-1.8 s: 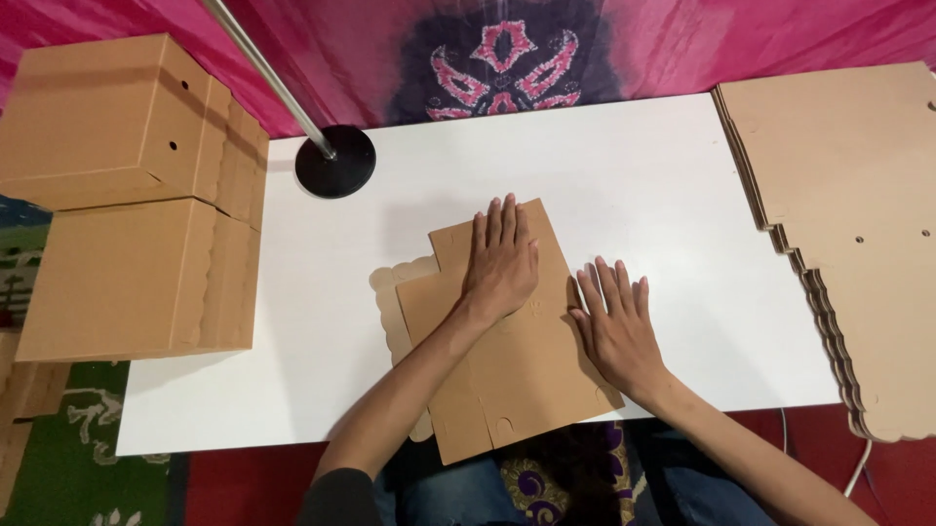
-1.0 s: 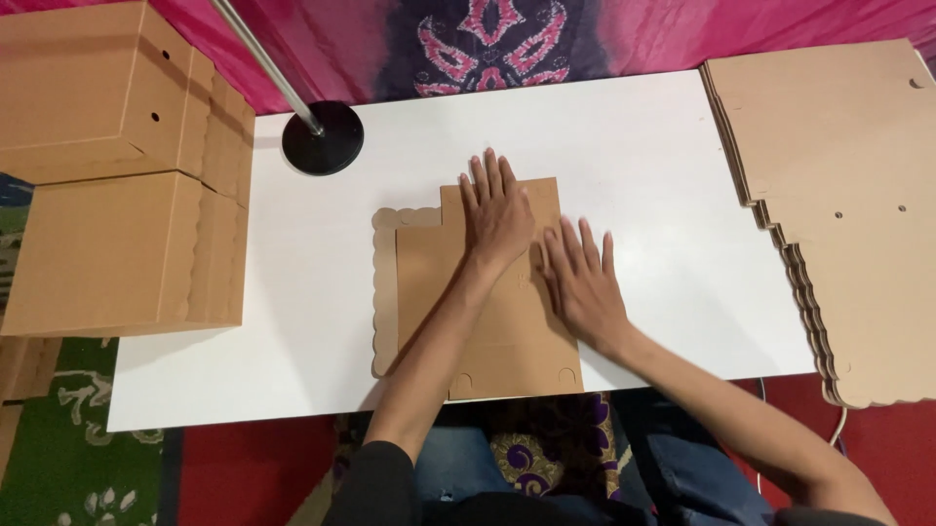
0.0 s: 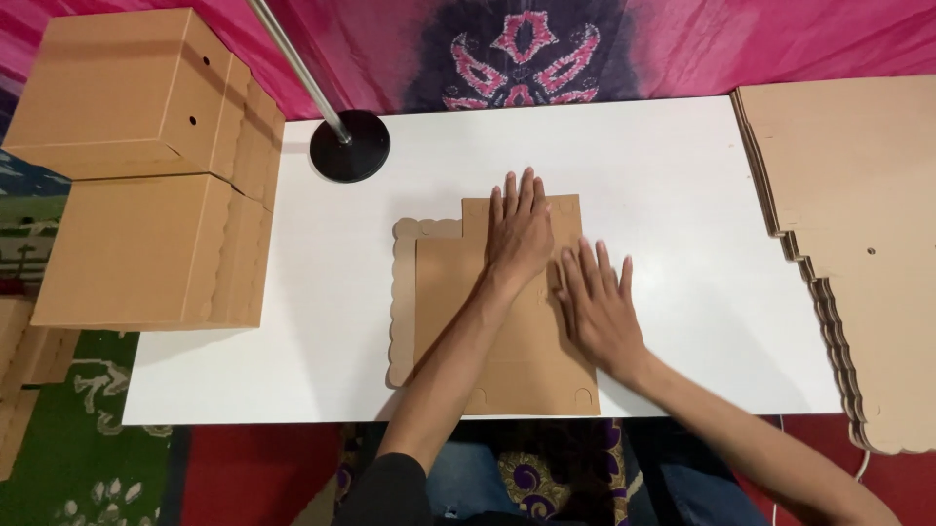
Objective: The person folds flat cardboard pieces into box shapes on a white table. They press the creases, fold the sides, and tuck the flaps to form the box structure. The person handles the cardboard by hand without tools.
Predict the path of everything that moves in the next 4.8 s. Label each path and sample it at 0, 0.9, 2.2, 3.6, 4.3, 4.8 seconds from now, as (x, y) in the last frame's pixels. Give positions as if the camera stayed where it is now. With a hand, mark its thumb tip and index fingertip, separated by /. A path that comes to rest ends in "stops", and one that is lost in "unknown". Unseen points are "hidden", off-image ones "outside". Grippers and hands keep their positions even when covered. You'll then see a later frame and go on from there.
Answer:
right hand: (560, 291)/(562, 249) (561, 248)/(571, 211) (561, 333)/(563, 288) (562, 288)/(573, 244) (562, 175)/(584, 141) (568, 300)/(579, 256)

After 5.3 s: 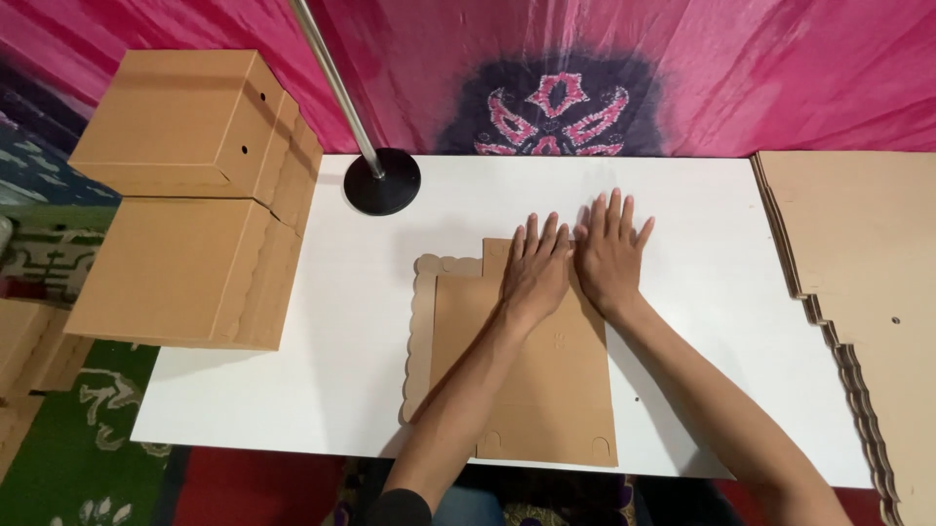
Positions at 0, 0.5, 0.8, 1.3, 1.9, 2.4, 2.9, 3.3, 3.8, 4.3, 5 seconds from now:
right hand: (582, 229)/(601, 200) (579, 302)/(595, 262) (584, 206)/(606, 177) (580, 366)/(591, 317) (578, 258)/(594, 222) (576, 304)/(590, 266) (581, 254)/(601, 220) (585, 334)/(601, 294) (581, 255)/(602, 224) (586, 267)/(605, 237) (584, 344)/(597, 305)

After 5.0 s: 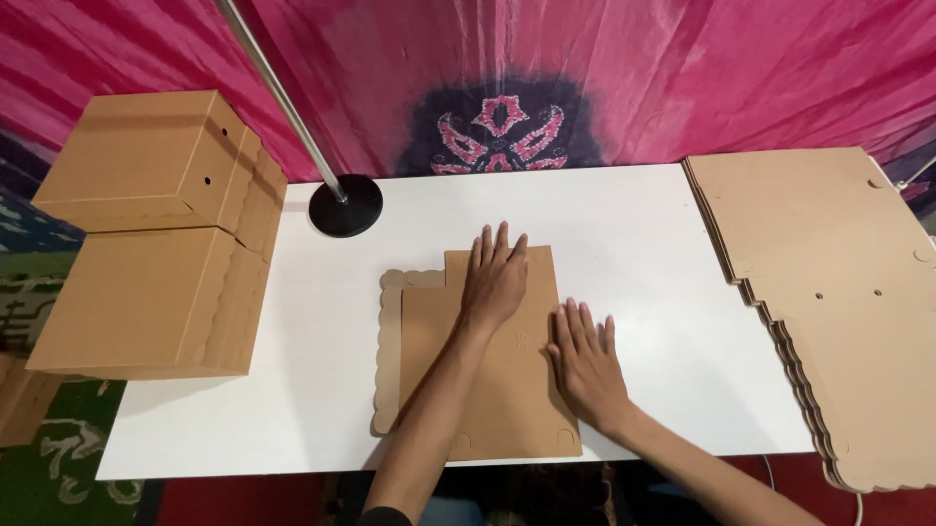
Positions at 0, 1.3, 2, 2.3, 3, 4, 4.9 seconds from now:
folded brown cardboard box blank with scalloped edge: (478, 352) (482, 355) (477, 354) (479, 350) (477, 351) (477, 350) (510, 368)
left hand: (526, 261)/(525, 239) (523, 261)/(523, 240) (525, 258)/(523, 238) (526, 259)/(523, 238) (525, 256)/(523, 237) (523, 258)/(521, 237) (523, 328)/(523, 297)
right hand: (547, 345)/(556, 308) (536, 281)/(551, 249) (536, 234)/(551, 210) (535, 260)/(550, 231) (534, 221)/(550, 198) (534, 215)/(546, 190) (543, 270)/(558, 248)

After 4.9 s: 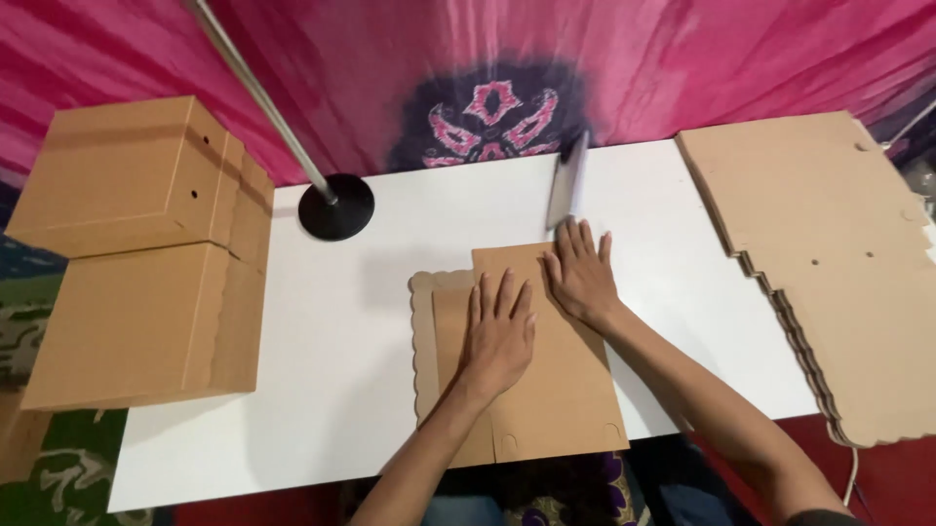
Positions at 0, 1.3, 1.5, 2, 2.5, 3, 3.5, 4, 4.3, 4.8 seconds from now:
folded brown cardboard box blank with scalloped edge: (521, 355) (509, 371) (492, 376) (428, 390) (392, 409) (380, 410) (392, 405) (379, 408) (385, 407) (375, 410)
left hand: (533, 315)/(529, 283) (518, 313)/(505, 280) (494, 318)/(479, 284) (409, 325)/(392, 292) (378, 331)/(360, 302) (377, 326)/(357, 301) (373, 320)/(352, 298) (367, 320)/(335, 302) stops
right hand: (547, 254)/(559, 230) (515, 243)/(516, 213) (491, 268)/(485, 236) (405, 270)/(392, 244) (351, 256)/(348, 241) (424, 376)/(405, 343) (335, 252)/(329, 229) (383, 309)/(371, 280) (343, 254)/(326, 230) (420, 360)/(396, 328)

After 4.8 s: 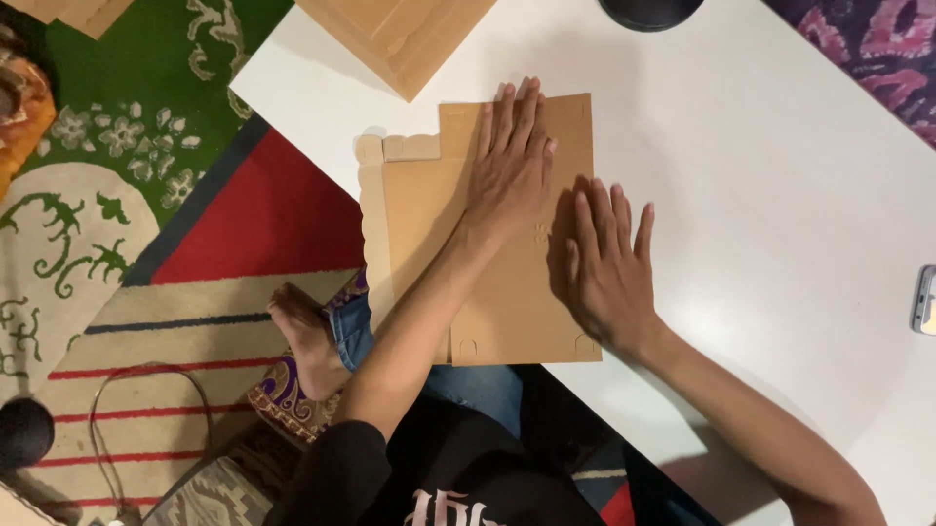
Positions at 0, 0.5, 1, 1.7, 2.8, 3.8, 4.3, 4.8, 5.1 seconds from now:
left hand: (551, 142)/(541, 94) (544, 142)/(534, 95) (538, 137)/(526, 95) (537, 139)/(529, 97) (541, 136)/(532, 90) (527, 130)/(515, 86) stops
right hand: (570, 240)/(580, 189) (562, 163)/(576, 112) (570, 71)/(583, 21) (563, 205)/(572, 153) (561, 133)/(574, 88) (544, 82)/(554, 34) (551, 80)/(563, 34) (566, 178)/(573, 128) (558, 99)/(569, 50)

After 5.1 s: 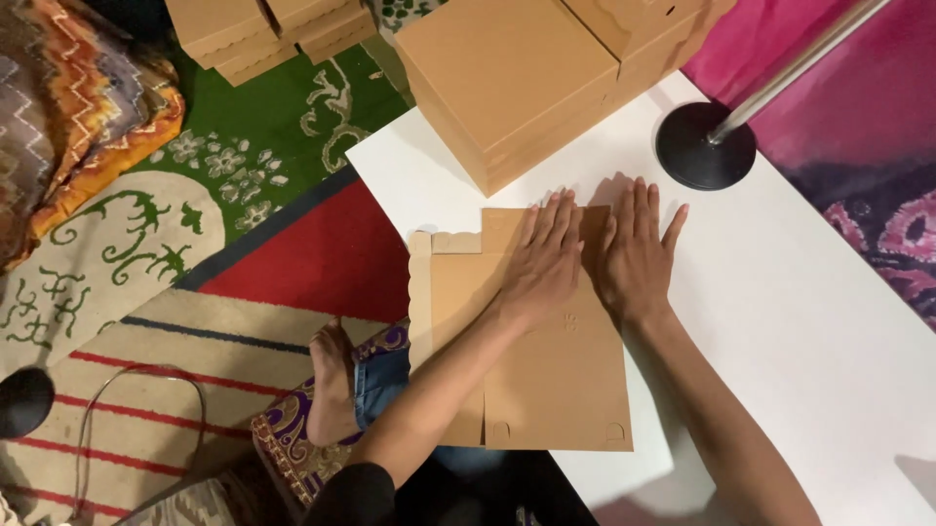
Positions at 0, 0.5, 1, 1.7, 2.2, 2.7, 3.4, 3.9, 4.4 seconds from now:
folded brown cardboard box blank with scalloped edge: (522, 330) (518, 326) (553, 333) (622, 386) (635, 382) (648, 389) (652, 385) (636, 384) (654, 389)
left hand: (582, 244)/(579, 206) (584, 246)/(581, 209) (638, 269)/(636, 233) (738, 359)/(753, 322) (751, 362)/(771, 327) (765, 368)/(776, 332) (768, 369)/(780, 334) (763, 368)/(781, 333) (771, 373)/(781, 337)
right hand: (609, 226)/(624, 191) (616, 232)/(634, 194) (646, 382)/(668, 340) (749, 371)/(784, 343) (770, 348)/(827, 329) (712, 467)/(752, 436) (727, 445)/(774, 415) (811, 326)/(857, 307) (708, 479)/(752, 446)

